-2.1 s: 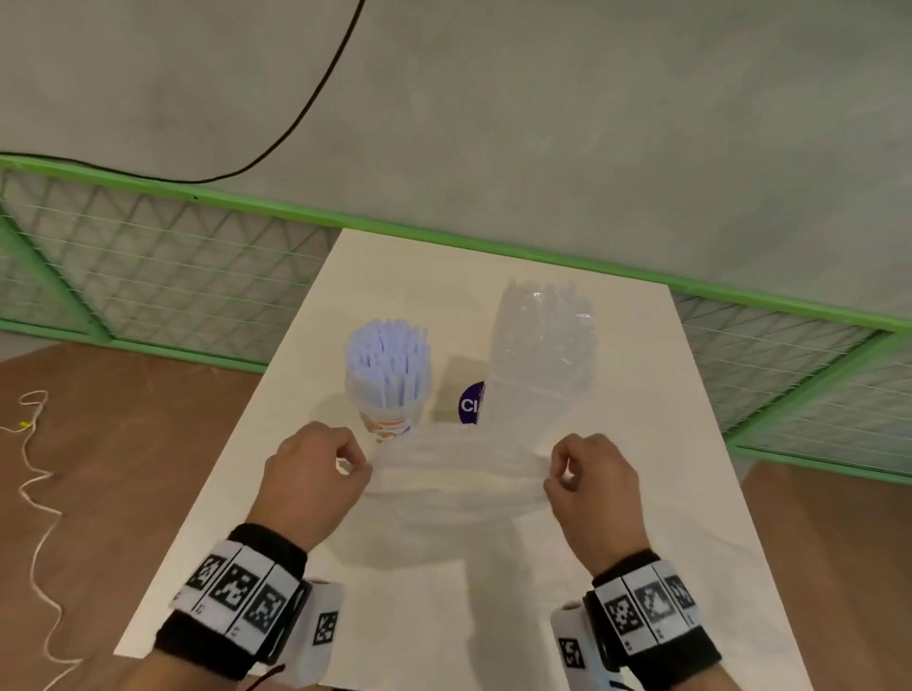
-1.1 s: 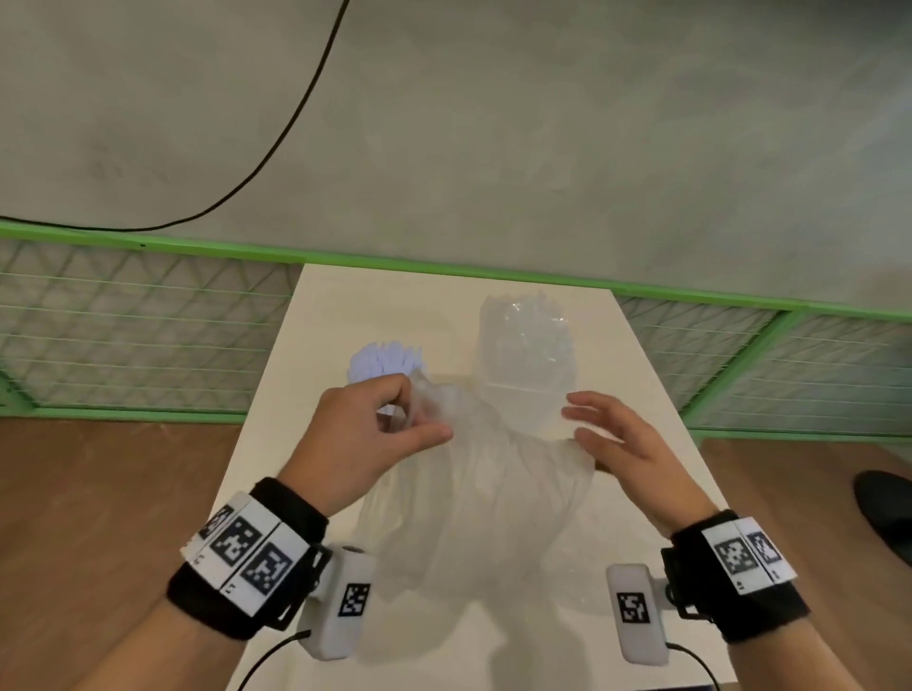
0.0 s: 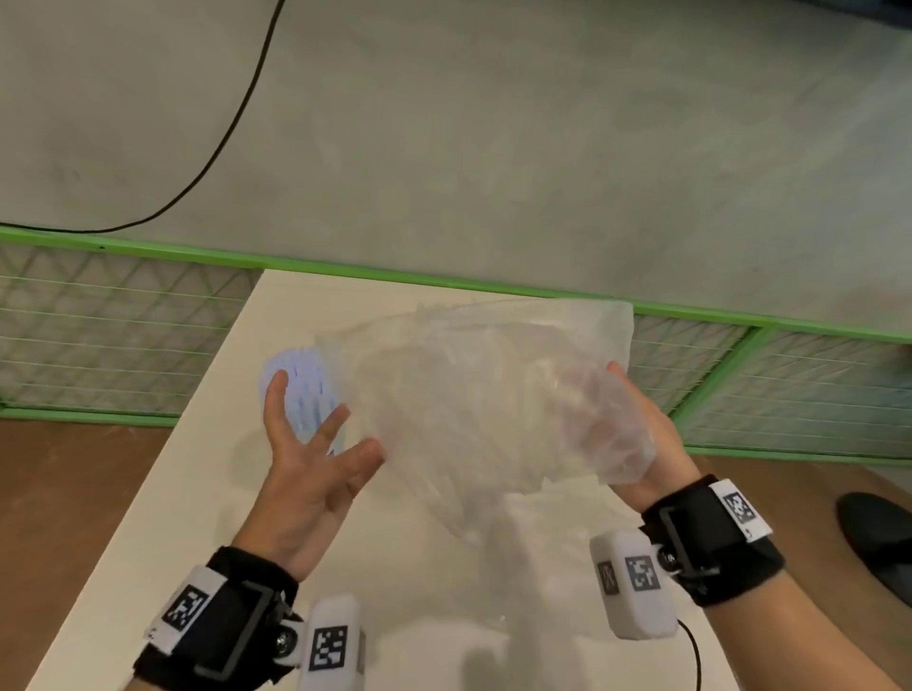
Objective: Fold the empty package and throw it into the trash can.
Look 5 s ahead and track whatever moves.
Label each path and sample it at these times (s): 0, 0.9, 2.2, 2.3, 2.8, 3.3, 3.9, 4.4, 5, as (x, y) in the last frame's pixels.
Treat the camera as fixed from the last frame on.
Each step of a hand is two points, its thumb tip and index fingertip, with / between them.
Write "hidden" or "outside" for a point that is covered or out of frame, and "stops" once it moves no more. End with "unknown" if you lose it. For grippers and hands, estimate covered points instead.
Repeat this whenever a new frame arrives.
clear empty plastic bag: (484, 406) (487, 319) (503, 382) (505, 378) (507, 391) (506, 380) (501, 321) (505, 333) (486, 404)
left hand: (389, 460)/(295, 358) (394, 439)/(372, 330) (407, 398)/(398, 365) (405, 399)/(413, 360) (399, 372)/(415, 353) (395, 386)/(403, 334) (408, 409)/(402, 271) (389, 367)/(342, 283) (431, 399)/(441, 373)
right hand: (609, 367)/(567, 367) (700, 339)/(618, 343) (597, 387)/(569, 362) (606, 369)/(577, 344) (630, 364)/(609, 354) (620, 343)/(632, 334) (640, 340)/(649, 245) (543, 379)/(514, 345) (549, 404)/(506, 376)

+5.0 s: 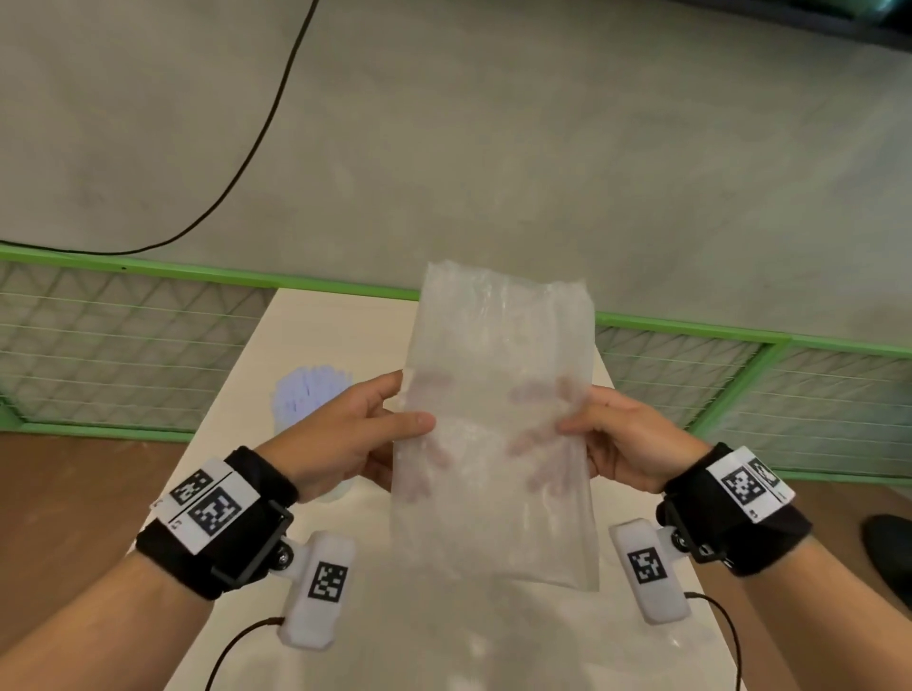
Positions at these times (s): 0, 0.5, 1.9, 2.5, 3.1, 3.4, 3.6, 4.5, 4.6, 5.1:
clear empty plastic bag: (496, 425) (507, 469) (477, 429) (503, 447) (479, 436) (468, 446) (409, 482) (428, 477) (412, 447) (324, 423)
clear empty plastic bag: (577, 610) (577, 610) (577, 610) (577, 610) (577, 610) (577, 610) (577, 610) (480, 558) (474, 533) (448, 454)
left hand: (442, 420)/(452, 394) (401, 398)/(429, 413) (436, 418)/(429, 371) (412, 421)/(464, 407) (452, 450)/(444, 417) (436, 461)/(445, 414) (378, 497)/(415, 464) (429, 442)/(442, 440) (407, 426)/(430, 418) (348, 437)/(368, 398)
right hand: (559, 425)/(516, 397) (599, 413)/(574, 410) (515, 426)/(513, 369) (538, 423)/(520, 398) (554, 409)/(515, 367) (508, 444)/(497, 390) (471, 532)/(482, 494) (555, 405)/(551, 439) (582, 386)/(563, 416) (508, 497)/(501, 489)

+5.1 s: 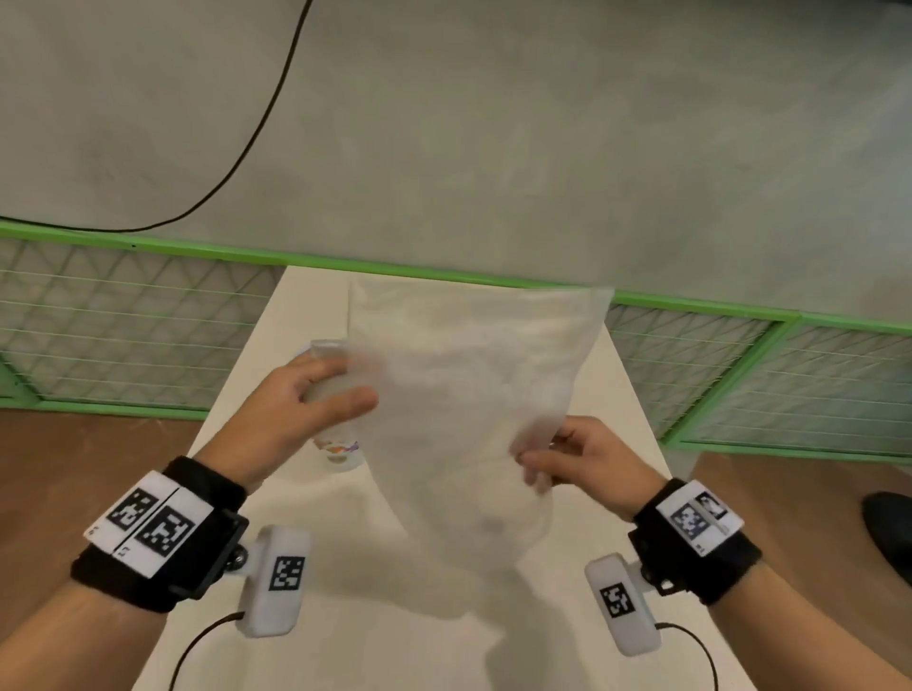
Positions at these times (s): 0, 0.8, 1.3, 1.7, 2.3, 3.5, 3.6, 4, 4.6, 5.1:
clear empty plastic bag: (349, 385) (410, 394) (447, 452) (505, 413) (457, 439) (500, 443) (506, 443) (492, 454) (415, 437) (401, 409)
clear empty plastic bag: (470, 413) (555, 392) (595, 316) (586, 309) (572, 316) (554, 274) (547, 275) (492, 285) (543, 397) (537, 366)
left hand: (375, 396)/(389, 363) (434, 382)/(444, 363) (455, 463)/(459, 413) (519, 372)/(524, 374) (466, 375)/(465, 407) (489, 380)/(505, 391) (496, 383)/(513, 392) (490, 410)/(502, 414) (458, 412)/(472, 403) (444, 389)/(460, 360)
right hand: (522, 463)/(516, 455) (664, 348)/(622, 357) (695, 349)/(687, 332) (669, 364)/(641, 284) (665, 377)/(639, 287) (636, 360)/(565, 339) (616, 333)/(542, 328) (560, 338)/(549, 322) (602, 365)/(580, 323) (599, 380)/(577, 350)

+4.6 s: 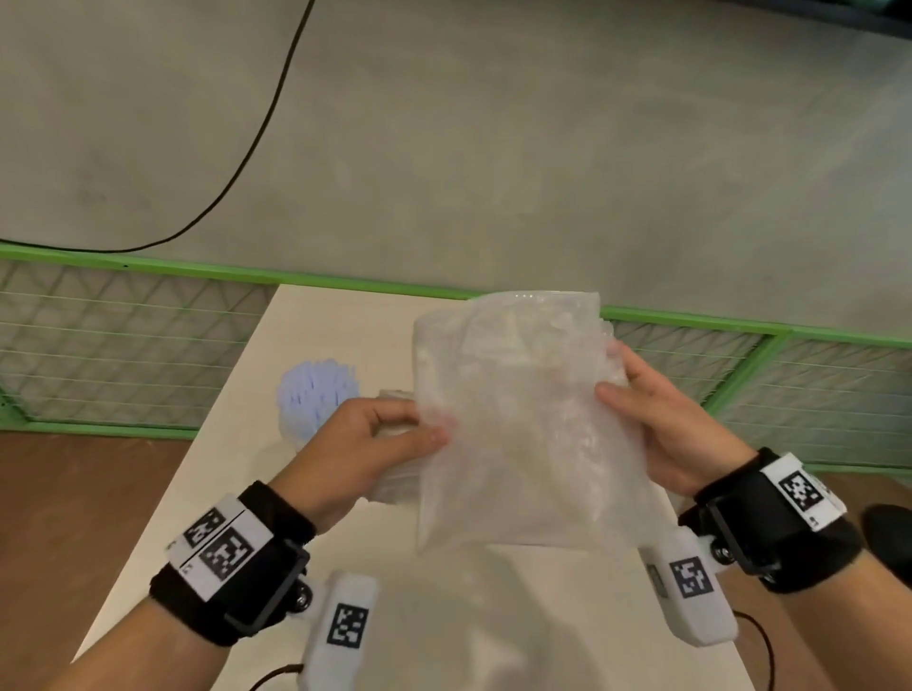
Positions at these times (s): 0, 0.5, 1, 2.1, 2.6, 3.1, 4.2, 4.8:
clear empty plastic bag: (399, 463) (384, 435) (402, 448) (508, 456) (474, 448) (469, 430) (440, 417) (400, 426)
clear empty plastic bag: (524, 425) (516, 394) (534, 428) (546, 349) (511, 393) (525, 377) (465, 382) (412, 399)
left hand: (443, 437)/(457, 427) (429, 413)/(444, 384) (388, 373)/(433, 391) (513, 415)/(502, 407) (477, 379)/(494, 402) (444, 345)/(496, 374) (452, 382)/(459, 360) (389, 422)/(401, 395)
right hand: (587, 387)/(565, 345) (586, 403)/(563, 371) (613, 400)/(629, 412) (546, 351)/(542, 350) (534, 410)/(514, 355) (538, 404)/(500, 345) (447, 369)/(499, 310) (448, 353)/(429, 354)

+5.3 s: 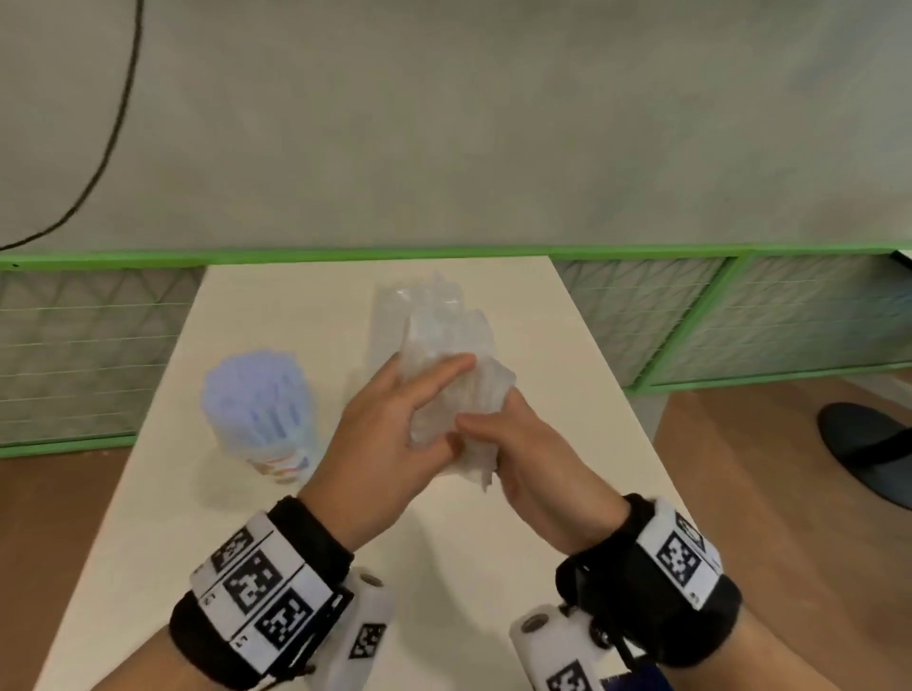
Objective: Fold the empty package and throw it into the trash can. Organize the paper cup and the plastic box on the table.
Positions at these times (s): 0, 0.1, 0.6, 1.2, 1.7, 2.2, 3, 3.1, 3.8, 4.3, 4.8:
clear empty plastic bag: (449, 402) (504, 410) (590, 565) (626, 631) (626, 631) hidden hidden hidden hidden hidden hidden
clear empty plastic bag: (456, 388) (511, 397) (591, 561) (626, 631) (626, 631) hidden hidden hidden hidden hidden hidden
paper cup of pale blue straws: (261, 415) (261, 415) (261, 415) (261, 415) (261, 415) (261, 415) (318, 395) (327, 394) (345, 302) (346, 238) (348, 232)
clear plastic box of straws: (406, 328) (406, 328) (406, 328) (406, 328) (406, 328) (406, 328) (464, 366) (473, 365) (449, 279) (429, 224) (424, 217)
left hand: (461, 429)/(475, 354) (528, 438)/(533, 359) unknown
right hand: (461, 415)/(440, 362) (528, 417)/(495, 376) unknown

